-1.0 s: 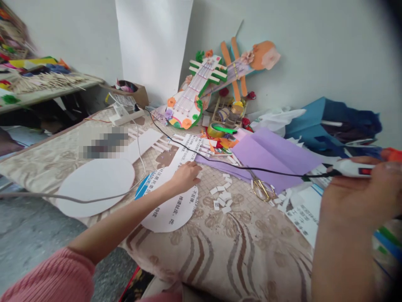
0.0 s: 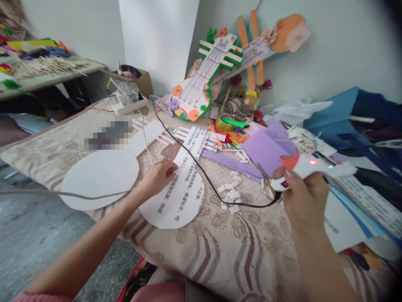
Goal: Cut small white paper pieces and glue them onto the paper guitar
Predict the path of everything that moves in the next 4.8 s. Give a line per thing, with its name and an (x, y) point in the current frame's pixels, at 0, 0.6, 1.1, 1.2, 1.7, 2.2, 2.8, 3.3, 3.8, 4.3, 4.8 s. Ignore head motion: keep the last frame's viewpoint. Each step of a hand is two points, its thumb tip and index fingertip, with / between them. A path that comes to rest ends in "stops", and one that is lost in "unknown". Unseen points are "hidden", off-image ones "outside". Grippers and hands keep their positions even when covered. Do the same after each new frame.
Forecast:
white and orange hot glue gun: (308, 165) (374, 164) outside outside (364, 119) outside (255, 133) (232, 137) (228, 134) (230, 130) (229, 138)
paper guitar cutout with printed text: (177, 189) (177, 187) (176, 195) (177, 196) (175, 202) (173, 202) stops
left hand: (172, 173)/(177, 172) (182, 159)/(185, 158) (181, 164)/(182, 162) (180, 168)/(181, 167) (188, 167)/(188, 168) (196, 154)/(200, 155) (190, 140)/(195, 135) (189, 142)/(195, 138) (191, 141)/(196, 136) (195, 137)/(195, 131) (196, 132)/(198, 128)
right hand: (283, 171)/(282, 175) (332, 173)/(330, 162) (359, 163)/(354, 156) (362, 159)/(356, 156) (336, 124)/(327, 122) (370, 93)/(357, 96) (242, 141)/(249, 152) (219, 143)/(227, 150) (216, 140)/(224, 145) (218, 135)/(225, 145) (217, 142)/(221, 154)

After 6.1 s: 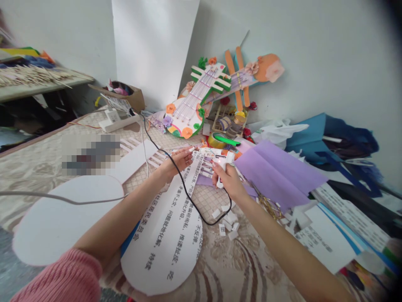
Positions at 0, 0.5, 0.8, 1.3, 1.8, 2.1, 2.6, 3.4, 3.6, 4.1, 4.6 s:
white and orange hot glue gun: (223, 162) (223, 163) (223, 163) (224, 163) (222, 164) (229, 165) (234, 177) (236, 179) stops
left hand: (191, 153)/(192, 148) (192, 153)/(192, 148) (192, 153)/(193, 148) (191, 154)/(193, 148) (192, 153)/(193, 148) (190, 154)/(191, 149) (188, 156)/(193, 153) (189, 156)/(192, 155) stops
right hand: (212, 163)/(214, 178) (213, 164)/(215, 182) (213, 164)/(214, 185) (214, 163)/(215, 180) (211, 166)/(214, 186) (225, 167)/(222, 177) (233, 180)/(225, 187) (234, 183)/(227, 191) stops

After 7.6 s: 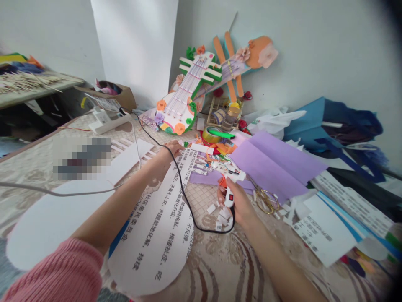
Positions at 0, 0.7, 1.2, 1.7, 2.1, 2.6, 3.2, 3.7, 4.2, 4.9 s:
white and orange hot glue gun: (230, 173) (229, 173) (229, 173) (229, 173) (229, 173) (229, 174) (231, 174) (233, 177) (228, 176) (252, 173)
paper guitar cutout with printed text: (158, 230) (158, 230) (158, 230) (158, 230) (158, 230) (158, 230) (158, 230) (158, 230) (148, 238) (149, 241)
translucent glue stick: hidden hidden hidden hidden hidden hidden hidden (175, 137) (200, 154) (221, 187)
right hand: (226, 178)/(220, 186) (226, 178)/(219, 186) (225, 178)/(219, 185) (225, 178)/(219, 185) (225, 178)/(219, 185) (226, 179)/(220, 186) (227, 179)/(221, 186) (226, 181)/(222, 184) (220, 185)/(222, 179) (242, 176)/(241, 177)

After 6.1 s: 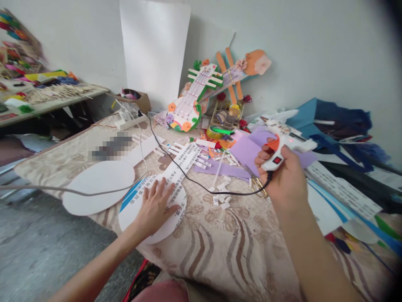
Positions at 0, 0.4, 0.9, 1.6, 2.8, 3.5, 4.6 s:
white and orange hot glue gun: (286, 143) (292, 133) (307, 123) (302, 144) (237, 169) (233, 168) (235, 173)
paper guitar cutout with printed text: (160, 200) (165, 200) (178, 211) stops
small white paper piece: hidden hidden hidden (214, 190) (200, 168) (219, 173) (200, 151)
left hand: (173, 203)/(172, 186) (159, 196)/(154, 183) (168, 211)/(164, 194) (209, 192)/(208, 190) (206, 176)/(205, 167) (218, 180)/(220, 169) (201, 154)/(201, 151)
right hand: (278, 146)/(273, 146) (284, 136)/(277, 132) (296, 129)/(289, 126) (288, 148)/(284, 143) (226, 171)/(222, 179) (220, 175)/(225, 171) (225, 174)/(221, 182)

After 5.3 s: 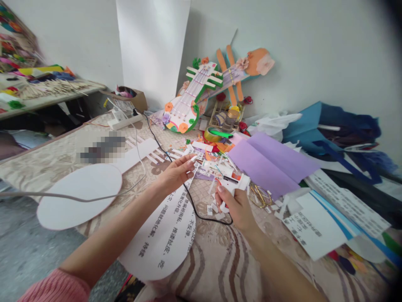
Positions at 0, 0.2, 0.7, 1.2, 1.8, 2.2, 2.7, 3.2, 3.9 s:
white and orange hot glue gun: (231, 184) (232, 183) (229, 186) (231, 183) (238, 181) (244, 186) stops
small white paper piece: (194, 158) (194, 159) (193, 157) (193, 159) (188, 150) (195, 154) (195, 155) (196, 155) hidden
left hand: (194, 162)/(195, 158) (194, 163)/(196, 158) (193, 162)/(194, 157) (192, 163)/(194, 158) (185, 155)/(187, 150) (193, 158)/(196, 154) stops
right hand: (218, 186)/(219, 201) (219, 184)/(220, 202) (218, 188)/(218, 206) (219, 184)/(219, 204) (234, 186)/(225, 188) (242, 194)/(231, 195) stops

